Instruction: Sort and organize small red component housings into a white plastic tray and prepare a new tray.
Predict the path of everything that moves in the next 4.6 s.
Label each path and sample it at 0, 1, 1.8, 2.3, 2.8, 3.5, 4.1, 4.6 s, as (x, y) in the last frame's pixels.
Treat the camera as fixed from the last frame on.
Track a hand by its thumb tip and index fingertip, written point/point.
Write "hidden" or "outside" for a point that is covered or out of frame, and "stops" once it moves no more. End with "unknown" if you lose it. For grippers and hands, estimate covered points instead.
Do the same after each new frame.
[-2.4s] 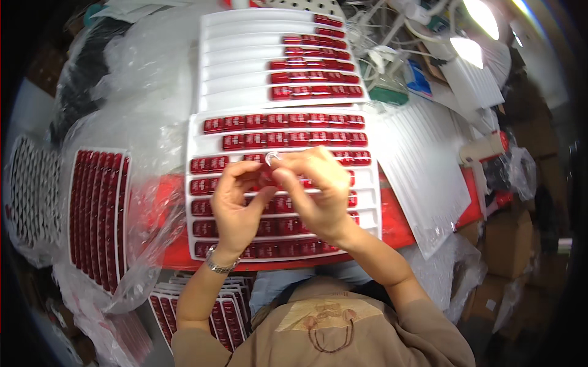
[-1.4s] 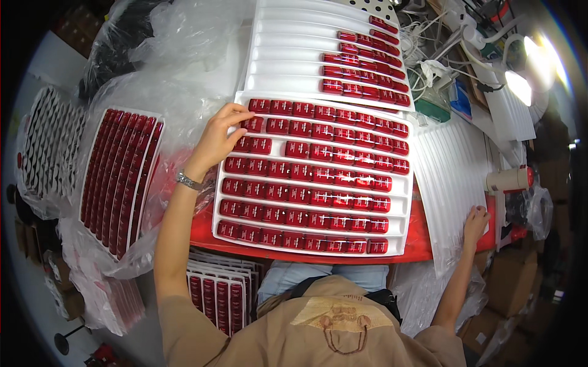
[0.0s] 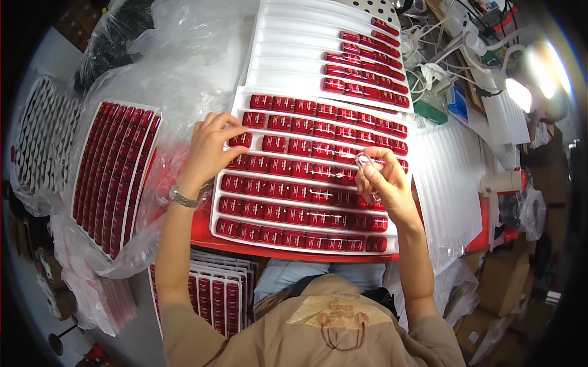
red housing: (382, 193) (382, 193) (390, 187) (383, 187) (395, 198) (399, 185) stops
red housing: (364, 191) (364, 191) hidden hidden hidden (357, 177) (383, 186) (382, 182)
left hand: (243, 149)/(245, 129) (334, 166)/(331, 152) (382, 194)/(386, 178) (375, 197)/(376, 180) (384, 207)/(386, 189) (358, 184)/(361, 165) (377, 197)/(380, 179) (359, 191)/(363, 168)
right hand: (366, 163)/(360, 154) (416, 192)/(413, 187) (443, 230)/(451, 222) (394, 206)/(401, 192) (417, 221)/(440, 204) (458, 230)/(460, 232) (394, 166)/(395, 179) (462, 172)/(454, 165)

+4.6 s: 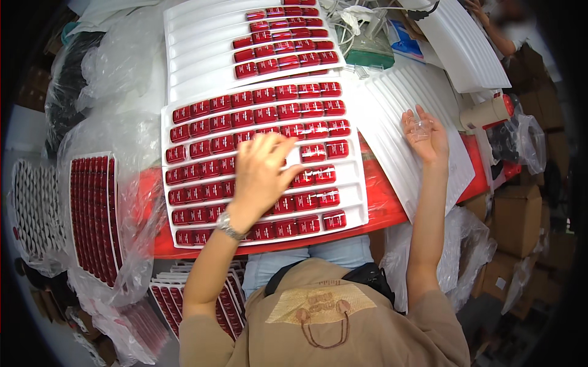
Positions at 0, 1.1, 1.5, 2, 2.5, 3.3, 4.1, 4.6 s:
red housing: hidden (288, 142) (295, 154) stops
left hand: (299, 167)/(295, 142) (289, 153)/(280, 134) (293, 166)/(290, 146) (269, 177)/(264, 155) (265, 168)/(260, 154) (274, 169)/(266, 150) (232, 169)/(226, 152) (237, 168)/(235, 152)
right hand: (429, 112)/(418, 107) (303, 143)/(291, 118) (368, 117)/(357, 114) (297, 152)/(299, 144) (338, 109)/(332, 107) (315, 128)/(310, 123) (304, 153)/(315, 154) (398, 99)/(388, 104)

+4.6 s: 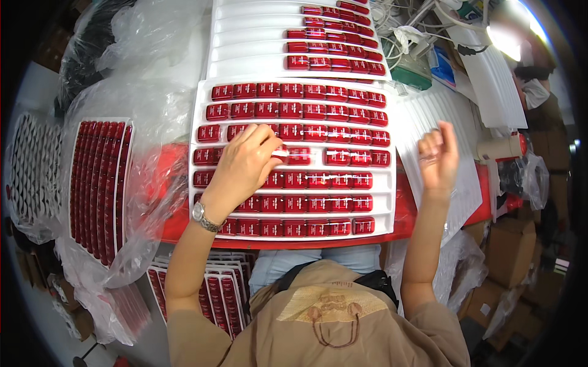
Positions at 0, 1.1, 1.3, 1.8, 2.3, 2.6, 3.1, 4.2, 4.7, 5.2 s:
red housing: hidden hidden (228, 155) (313, 200) (238, 157) stops
red housing: (204, 157) (204, 157) (204, 157) (204, 157) (222, 169) (235, 177) (259, 193) (217, 158) stops
left hand: (275, 159)/(276, 143) (252, 162)/(251, 146) (240, 161)/(238, 138) (315, 215)/(312, 185) (232, 157)/(228, 141) (214, 141)/(207, 127) (275, 205)/(268, 179) (219, 115)/(210, 110) (350, 185)/(355, 169) (347, 184)/(352, 169)
right hand: (438, 124)/(428, 127) (441, 186)/(448, 176) (442, 190)/(443, 188) (319, 202)/(330, 194) (459, 200)/(467, 194) (463, 183)/(468, 180) (350, 193)/(338, 155) (454, 202)/(462, 196) (452, 230)/(458, 222) (446, 217)/(454, 208)

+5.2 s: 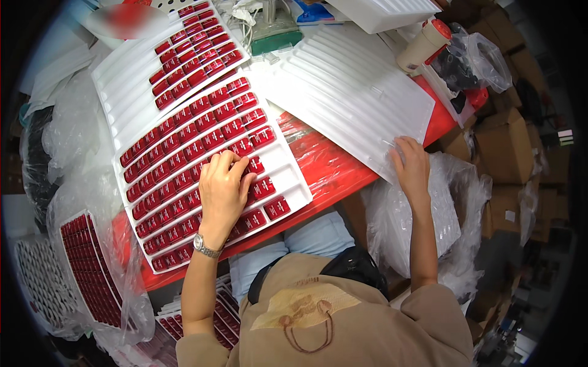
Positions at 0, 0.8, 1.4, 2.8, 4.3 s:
red housing: hidden hidden (268, 192) (276, 181) (276, 181)
red housing: hidden hidden hidden (234, 176) (227, 191)
left hand: (251, 175)/(246, 160) (272, 169)/(263, 155) (271, 205)/(261, 188) (237, 186)/(228, 171) (232, 205)/(221, 185)
right hand: (394, 152)/(400, 138) (329, 115)/(318, 109) (280, 191)/(276, 176) (367, 86)/(362, 87) (259, 146)/(252, 158)

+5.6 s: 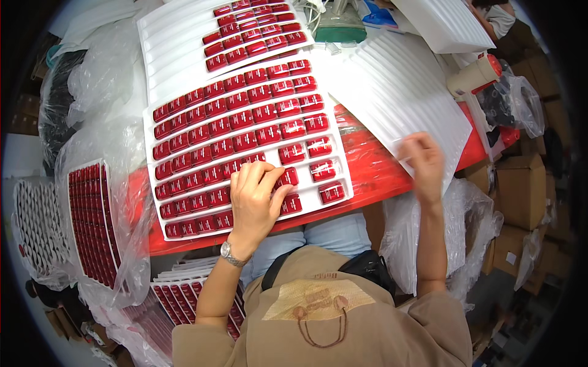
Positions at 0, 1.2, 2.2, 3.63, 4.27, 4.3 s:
red housing: (286, 178) (303, 174) stops
red housing: (290, 204) (293, 202) hidden (302, 248) (316, 248) (317, 246)
clear plastic cap: hidden (329, 183) (350, 205) hidden (439, 177) (439, 177)
left hand: (288, 190)/(280, 172) (295, 212)/(288, 195) (307, 254)/(310, 239) (301, 204)/(296, 195) (310, 250)/(315, 240) (313, 252)/(318, 241)
right hand: (406, 142)/(401, 141) (336, 183)/(337, 169) (356, 200)/(354, 191) (391, 196)/(389, 184) (437, 168)/(437, 159) (435, 168)/(433, 159)

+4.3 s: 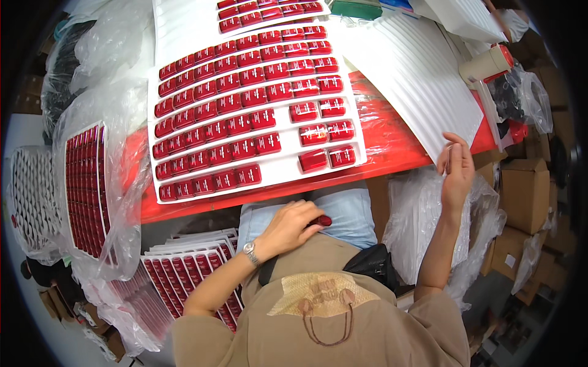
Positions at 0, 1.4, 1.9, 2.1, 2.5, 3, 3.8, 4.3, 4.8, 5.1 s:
empty white ribbed tray: (418, 81) (522, 177) (420, 350) (432, 344) (441, 338) (441, 338) (441, 338) (459, 328) (447, 325) (455, 331)
white tray of clear caps: (424, 225) (424, 225) (424, 225) (424, 225) (424, 225) (429, 223) (428, 221) (415, 215) (414, 210) (416, 209)
left hand: (316, 228)/(322, 216) (270, 171)/(268, 155) (311, 187)/(299, 150) outside/(502, 307) (408, 358)/(460, 309) (447, 217)/(454, 204) (408, 171)/(396, 176) (409, 160)/(397, 161) (403, 153)/(390, 160) (406, 152)/(394, 159)
right hand: (449, 144)/(446, 135) (500, 226)/(501, 201) (404, 328)/(409, 334) (435, 306)/(442, 314) (446, 226)/(449, 224) (447, 252)/(451, 250) (442, 273)/(445, 274) (402, 330)/(409, 333) (401, 346)/(398, 357) (413, 331)/(409, 338)

